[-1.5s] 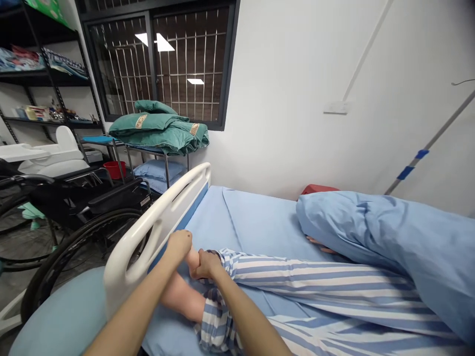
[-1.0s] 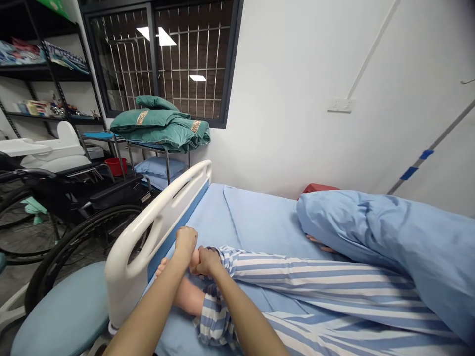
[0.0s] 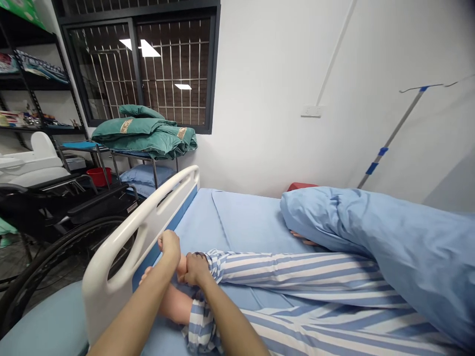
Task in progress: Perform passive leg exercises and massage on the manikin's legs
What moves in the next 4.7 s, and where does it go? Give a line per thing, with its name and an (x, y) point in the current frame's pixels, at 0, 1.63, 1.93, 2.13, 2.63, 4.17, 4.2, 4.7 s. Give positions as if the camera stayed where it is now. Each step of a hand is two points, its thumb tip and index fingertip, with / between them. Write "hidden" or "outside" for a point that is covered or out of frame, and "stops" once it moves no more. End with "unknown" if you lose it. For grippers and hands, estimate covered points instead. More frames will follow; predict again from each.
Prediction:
manikin foot: (171, 302) (171, 302) (171, 302) (171, 302) (171, 302) hidden hidden (153, 304)

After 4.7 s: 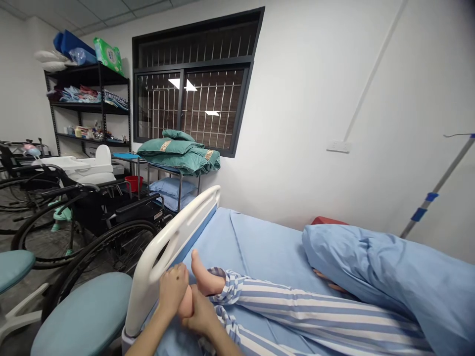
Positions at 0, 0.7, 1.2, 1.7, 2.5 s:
left hand: (184, 268)/(183, 273) (184, 272)/(183, 275) (191, 273)/(185, 276) (182, 275)/(180, 275) (189, 281)/(185, 281)

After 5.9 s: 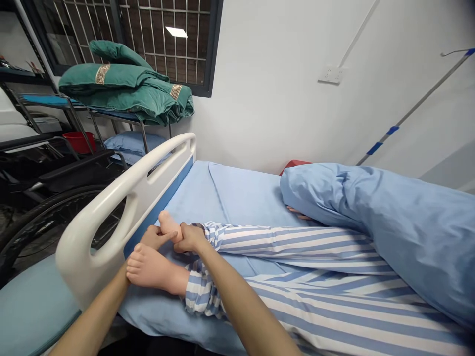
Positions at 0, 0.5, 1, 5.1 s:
manikin foot: (169, 226) (170, 226) (170, 225) (175, 235)
left hand: (150, 253)/(160, 255) (176, 228)/(169, 232) (176, 232)/(167, 241) unknown
right hand: (177, 250)/(181, 233) (177, 249)/(182, 233) (177, 248)/(182, 233) (164, 296)/(168, 271)

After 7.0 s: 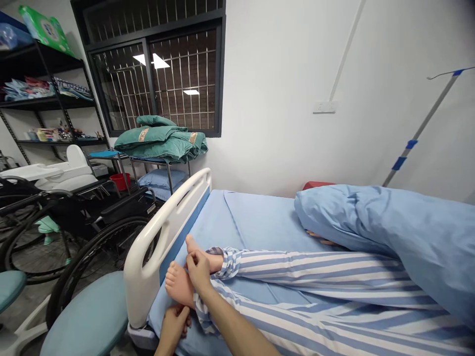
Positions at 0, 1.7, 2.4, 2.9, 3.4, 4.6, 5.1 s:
right hand: (191, 253)/(188, 260) (225, 240)/(229, 249) (230, 235)/(232, 245) (235, 239)/(237, 249) (240, 233)/(242, 245) (250, 231)/(249, 242) (250, 232)/(251, 242)

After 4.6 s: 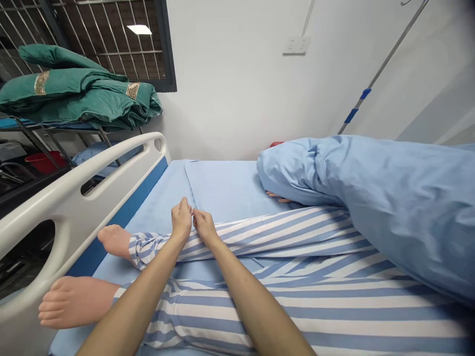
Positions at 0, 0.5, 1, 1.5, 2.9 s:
left hand: (183, 202)/(188, 215) (190, 214)/(197, 223) (195, 214)/(197, 229) (216, 210)/(219, 222) (243, 211)/(244, 222)
right hand: (193, 209)/(194, 222) (195, 210)/(196, 221) (212, 211)/(217, 223) (221, 205)/(224, 216) (249, 200)/(253, 212)

